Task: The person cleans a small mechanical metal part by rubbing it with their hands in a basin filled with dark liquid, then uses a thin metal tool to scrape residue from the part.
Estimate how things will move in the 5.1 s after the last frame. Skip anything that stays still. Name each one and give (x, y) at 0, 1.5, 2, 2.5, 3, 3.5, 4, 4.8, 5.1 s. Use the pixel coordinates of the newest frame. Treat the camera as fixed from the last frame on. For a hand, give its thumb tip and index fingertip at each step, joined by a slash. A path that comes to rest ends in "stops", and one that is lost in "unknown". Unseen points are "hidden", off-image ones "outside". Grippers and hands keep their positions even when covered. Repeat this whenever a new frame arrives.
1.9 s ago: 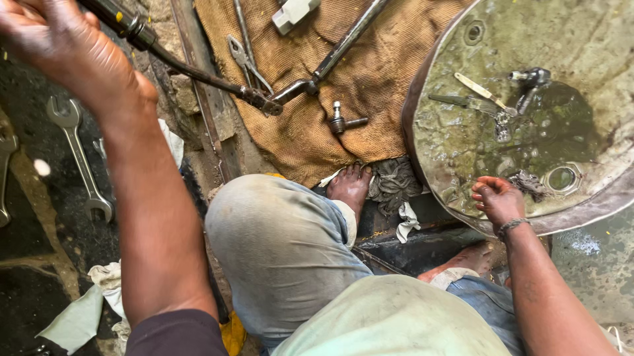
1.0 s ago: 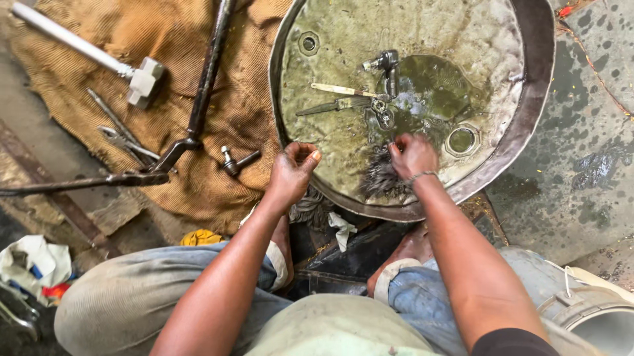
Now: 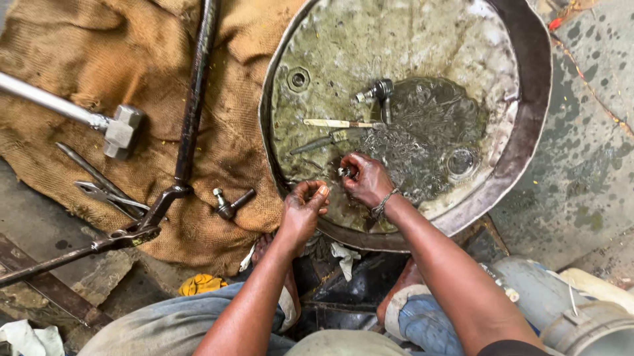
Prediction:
metal ball joint with threaded shank: (381, 93) (331, 178) (338, 167) (368, 163) (368, 156) (408, 191) (403, 149) (419, 175) (407, 174)
small dark wet rag: hidden (386, 201) (409, 181) (410, 318) (381, 319) outside (514, 335) (537, 284) (504, 255)
left hand: (325, 189)/(325, 185) (331, 174)/(323, 167) (339, 164)/(341, 160) (370, 187)/(374, 189) (357, 214)/(368, 203) (453, 319)/(461, 280) (515, 261)/(493, 226) (487, 246)/(456, 214) (477, 259)/(462, 222)
right hand: (346, 178)/(345, 165) (393, 200)/(388, 192) (405, 163)/(405, 150) (399, 250)/(393, 232) (387, 251)/(379, 229) (430, 288)/(438, 263) (473, 205)/(460, 189) (508, 210)/(510, 211) (482, 206)/(472, 194)

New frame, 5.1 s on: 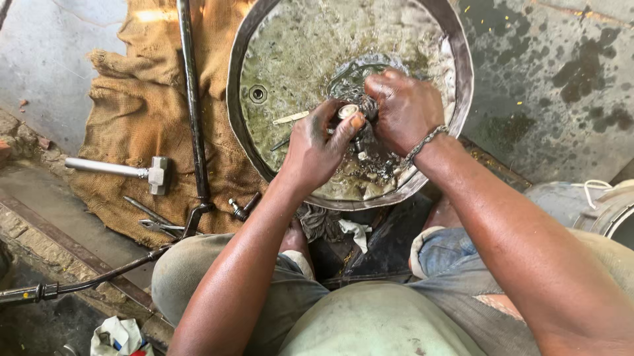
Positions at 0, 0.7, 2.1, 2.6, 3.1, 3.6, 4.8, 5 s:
metal ball joint with threaded shank: (355, 117) (366, 141) (343, 118) (344, 122) (344, 131) (348, 122) (352, 126) (353, 128)
small dark wet rag: (369, 105) hidden (398, 86) (400, 95) (401, 99) (399, 97) (406, 89) (403, 97)
left hand: (359, 120)/(346, 103) (379, 159)/(369, 119) (325, 110)/(336, 109) (326, 108)/(338, 113) (325, 104)/(338, 119) (341, 112)/(323, 94) (360, 135)/(347, 123) (361, 139)/(348, 127)
right hand: (391, 101)/(373, 92) (367, 145)/(371, 124) (396, 99)/(376, 85) (394, 106)/(381, 101) (393, 111)/(380, 107) (394, 108)/(386, 98) (400, 102)/(384, 82) (388, 117)/(377, 96)

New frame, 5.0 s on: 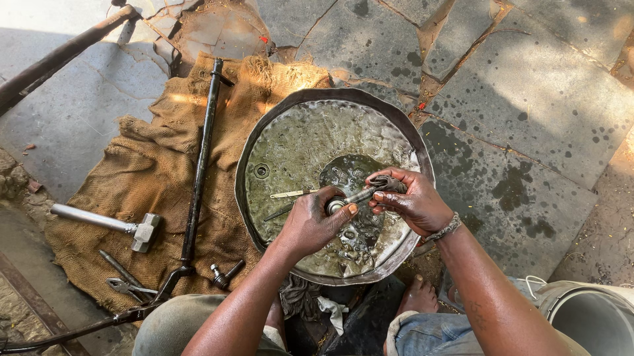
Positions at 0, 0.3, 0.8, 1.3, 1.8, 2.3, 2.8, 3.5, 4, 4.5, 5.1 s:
small dark wet rag: (388, 184) (387, 186) (387, 185) (387, 185) (386, 186) (389, 190) (390, 190) (386, 191) (388, 197) stops
left hand: (355, 209)/(344, 200) (354, 212)/(343, 196) (348, 211)/(342, 184) (342, 205)/(339, 185) (354, 202)/(319, 162) (348, 215)/(340, 193) (348, 214)/(336, 204) (357, 217)/(344, 210) (357, 218)/(343, 209) (344, 204)/(329, 188) (345, 202)/(333, 185)
right hand: (376, 197)/(369, 180) (374, 198)/(369, 184) (376, 197)/(370, 183) (376, 196)/(369, 181) (377, 195)/(368, 187) (378, 200)/(369, 186) (381, 199)/(370, 189) (378, 197)/(367, 198) (376, 197)/(368, 203) (377, 196)/(366, 196) (379, 197)/(368, 196)

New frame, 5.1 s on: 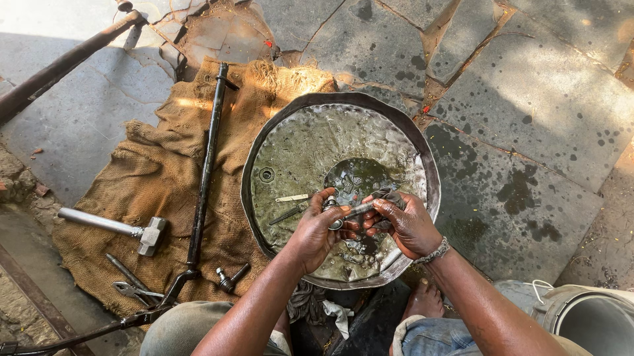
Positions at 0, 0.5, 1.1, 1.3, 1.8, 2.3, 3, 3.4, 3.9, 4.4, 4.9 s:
left hand: (345, 207)/(333, 190) (355, 219)/(352, 206) (355, 225)/(350, 210) (354, 224)/(348, 209) (360, 224)/(351, 209) (355, 217)/(351, 210) (342, 206)/(353, 222) (350, 213)/(351, 221) (355, 217)/(352, 226) (358, 225)/(354, 213) (357, 224)/(355, 216)
right hand: (379, 203)/(369, 201) (380, 203)/(369, 197) (373, 210)/(367, 197) (374, 210)/(367, 197) (377, 210)/(368, 193) (379, 204)/(370, 194) (379, 206)/(368, 194) (375, 206)/(367, 196) (365, 220)/(366, 206) (373, 212)/(367, 208) (372, 220)/(368, 212)

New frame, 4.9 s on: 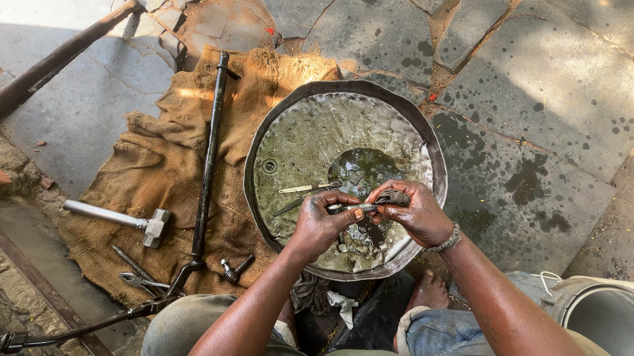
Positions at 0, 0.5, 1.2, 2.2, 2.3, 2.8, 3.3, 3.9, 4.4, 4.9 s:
metal ball joint with threaded shank: (347, 209) (348, 208) (347, 216) (347, 203) (346, 204) (346, 207) (346, 206) (349, 214) (355, 236) (362, 240)
small dark wet rag: (392, 198) (391, 197) (392, 195) (396, 192) (394, 192) (390, 197) (391, 200) (386, 192) (379, 223) hidden
left hand: (361, 213)/(359, 205) (360, 212)/(357, 204) (351, 205)/(354, 206) (360, 211)/(359, 199) (358, 207)/(357, 198) (359, 211)/(358, 199) (352, 209)/(356, 205) (355, 221)/(356, 207) (356, 243)/(366, 215) (358, 237)/(361, 216)
right hand: (376, 208)/(372, 200) (368, 214)/(371, 199) (371, 208)/(374, 190) (378, 203)/(376, 187) (377, 205)/(374, 188) (373, 209)/(367, 196) (370, 216)/(367, 199) (385, 182)/(368, 180) (380, 217)/(375, 215) (366, 229)/(362, 222)

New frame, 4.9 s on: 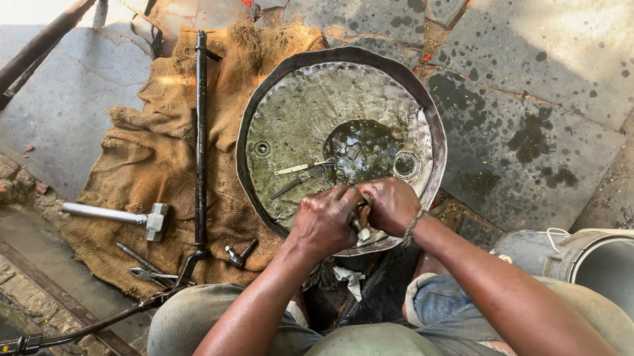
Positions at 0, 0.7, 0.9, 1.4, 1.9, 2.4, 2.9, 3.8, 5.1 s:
metal ball joint with threaded shank: (361, 218) (360, 188) (358, 190) (347, 212) (353, 212) (351, 191) (352, 194) (355, 192) (354, 183)
left hand: (355, 215)/(356, 194) (361, 206)/(362, 178) (367, 212)/(359, 176) (338, 173)/(344, 184) (347, 189)/(356, 197) (352, 190)/(343, 177) (359, 207)/(343, 174) (350, 196)/(345, 188) (361, 203)/(343, 174)
right hand: (365, 205)/(360, 199) (365, 205)/(372, 192) (355, 208)/(375, 197) (372, 192)/(370, 193) (378, 182)/(373, 175) (373, 185)/(376, 194) (370, 201)/(375, 190) (380, 178)/(381, 183) (379, 185)/(385, 181)

